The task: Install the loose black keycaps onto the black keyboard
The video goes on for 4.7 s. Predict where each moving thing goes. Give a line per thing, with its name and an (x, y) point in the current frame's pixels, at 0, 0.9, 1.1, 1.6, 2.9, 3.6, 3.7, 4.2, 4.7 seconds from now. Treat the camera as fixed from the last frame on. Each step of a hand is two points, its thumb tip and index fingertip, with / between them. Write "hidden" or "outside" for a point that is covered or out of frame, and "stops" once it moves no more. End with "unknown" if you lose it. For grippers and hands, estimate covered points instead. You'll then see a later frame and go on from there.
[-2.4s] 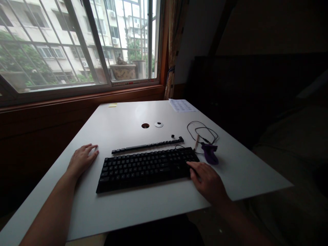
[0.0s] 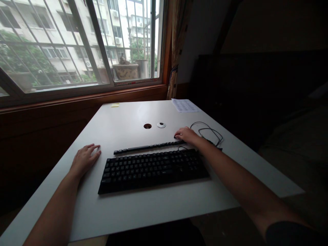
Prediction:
small black keycap: (175, 137) (177, 137) (185, 145) (200, 165) (200, 166) stops
right hand: (176, 136)/(175, 137) (179, 138)/(178, 137) (186, 146)/(185, 145) (203, 167)/(200, 165) (205, 172)/(200, 169) (204, 172)/(200, 172) (206, 172)/(201, 170) (210, 173)/(202, 165) (209, 174)/(200, 169)

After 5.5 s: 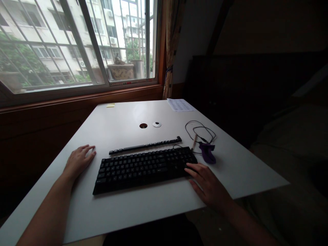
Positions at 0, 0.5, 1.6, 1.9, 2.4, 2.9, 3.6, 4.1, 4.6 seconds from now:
long black keycap: (179, 138) (179, 138) (179, 138) (179, 138) (179, 138) (179, 138) (201, 165) stops
right hand: (192, 181)/(184, 169) (188, 174)/(182, 168) (193, 173)/(184, 167) (193, 167)/(185, 161) (183, 139)/(180, 135) (182, 140)/(178, 136) (204, 167)/(199, 161) stops

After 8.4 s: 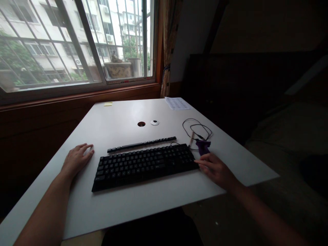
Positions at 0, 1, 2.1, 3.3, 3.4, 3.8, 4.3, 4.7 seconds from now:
left hand: (92, 151)/(92, 146) (92, 151)/(92, 146) (97, 149)/(98, 147) (108, 151)/(108, 148) stops

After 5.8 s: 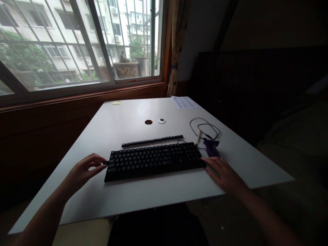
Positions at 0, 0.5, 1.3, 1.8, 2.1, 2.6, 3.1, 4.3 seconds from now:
wide black keycap: (106, 163) (107, 175) (107, 175) (108, 174) (108, 174) (108, 175) (108, 174) hidden
left hand: (106, 165)/(106, 163) (106, 178)/(107, 176) (106, 179)/(107, 175) (107, 172)/(105, 168) (108, 172)/(106, 169) (109, 172)/(105, 172) (106, 172)/(103, 170) (105, 172)/(103, 169)

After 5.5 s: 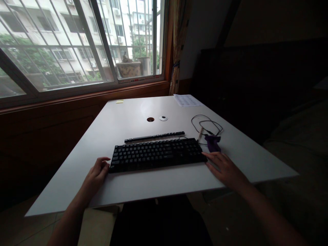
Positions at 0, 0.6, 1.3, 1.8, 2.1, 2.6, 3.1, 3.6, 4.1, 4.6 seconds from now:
small black keycap: (127, 141) (127, 141) (127, 141) (127, 140) (123, 140) (116, 164) (117, 166) stops
left hand: (110, 164)/(109, 161) (110, 165)/(110, 160) (121, 140)/(122, 141) (126, 141)/(126, 141) (124, 139)/(123, 140) (117, 166)/(117, 164) (116, 168)/(117, 167) stops

